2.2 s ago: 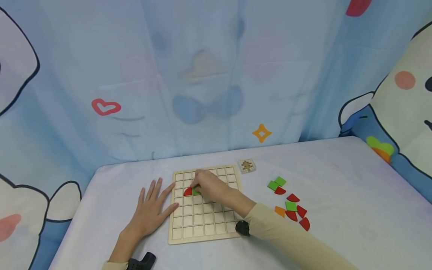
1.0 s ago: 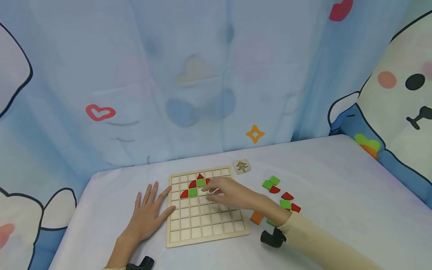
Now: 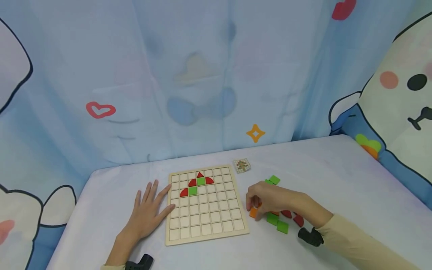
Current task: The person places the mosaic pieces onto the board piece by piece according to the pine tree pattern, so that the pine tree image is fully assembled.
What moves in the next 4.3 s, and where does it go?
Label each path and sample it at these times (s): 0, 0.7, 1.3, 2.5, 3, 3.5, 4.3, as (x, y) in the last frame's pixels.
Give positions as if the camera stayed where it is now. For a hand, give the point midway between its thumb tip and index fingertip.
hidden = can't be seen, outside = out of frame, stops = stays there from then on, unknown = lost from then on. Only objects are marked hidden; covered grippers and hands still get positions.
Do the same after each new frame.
orange square tile: (254, 213) (252, 211) (249, 208) (202, 187) (202, 190) stops
right hand: (262, 214) (262, 211) (258, 205) (213, 184) (212, 186) (211, 186) (213, 190)

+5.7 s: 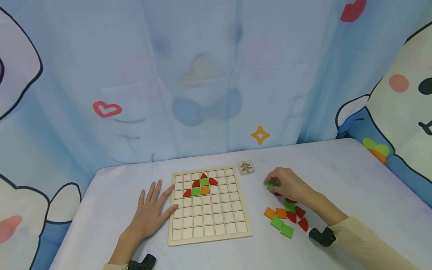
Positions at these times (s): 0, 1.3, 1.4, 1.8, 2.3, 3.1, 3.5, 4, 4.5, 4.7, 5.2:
green square tile: (271, 186) (271, 188) (271, 188) (254, 181) (215, 186) (214, 190) stops
right hand: (277, 187) (279, 188) (279, 188) (263, 181) (225, 185) (223, 188) (224, 190) (229, 191) (275, 195) (284, 198) (286, 197)

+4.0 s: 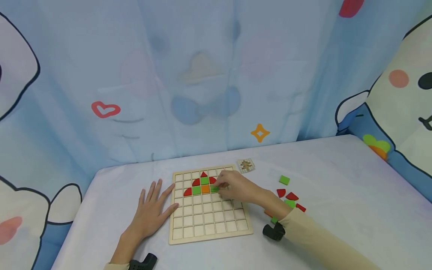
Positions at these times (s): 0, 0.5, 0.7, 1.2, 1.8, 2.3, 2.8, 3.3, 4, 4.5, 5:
red quarter-circle tile: (281, 193) (281, 193) (281, 193) (278, 194) (278, 193) (276, 191) (255, 183) (239, 184) (223, 187) stops
right hand: (229, 189) (275, 192) (284, 195) (286, 194) (285, 194) (280, 194) (262, 186) (247, 188) (233, 184) stops

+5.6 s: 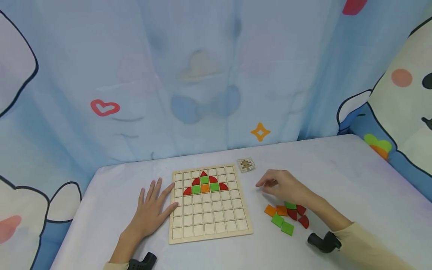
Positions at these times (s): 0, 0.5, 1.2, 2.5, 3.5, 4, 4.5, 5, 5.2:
red quarter-circle tile: (292, 196) (292, 196) (292, 195) (230, 198) (197, 200) stops
right hand: (270, 187) (297, 195) (300, 195) (239, 197) (208, 196) (208, 197) (208, 198) (216, 196) (229, 201)

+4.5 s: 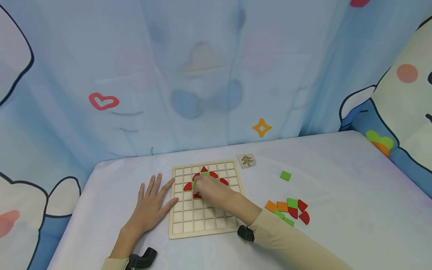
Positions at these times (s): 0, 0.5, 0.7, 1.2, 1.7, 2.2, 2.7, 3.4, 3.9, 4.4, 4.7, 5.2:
green square tile: (279, 214) (279, 214) (279, 214) (279, 214) (278, 216) (277, 216) (278, 217) (242, 198) (208, 191) stops
right hand: (208, 193) (217, 192) (230, 197) (272, 209) (282, 218) (285, 218) (284, 218) (251, 196) (218, 188) (216, 189) stops

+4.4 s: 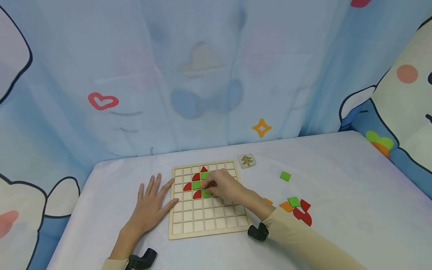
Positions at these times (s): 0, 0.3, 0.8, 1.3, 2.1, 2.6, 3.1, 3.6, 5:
red quarter-circle tile: (305, 205) (305, 205) (305, 205) (305, 205) (305, 204) (304, 204) (304, 204) (303, 202) (215, 192)
right hand: (216, 190) (215, 190) (216, 191) (218, 191) (275, 198) (307, 202) (309, 201) (309, 201) (225, 188)

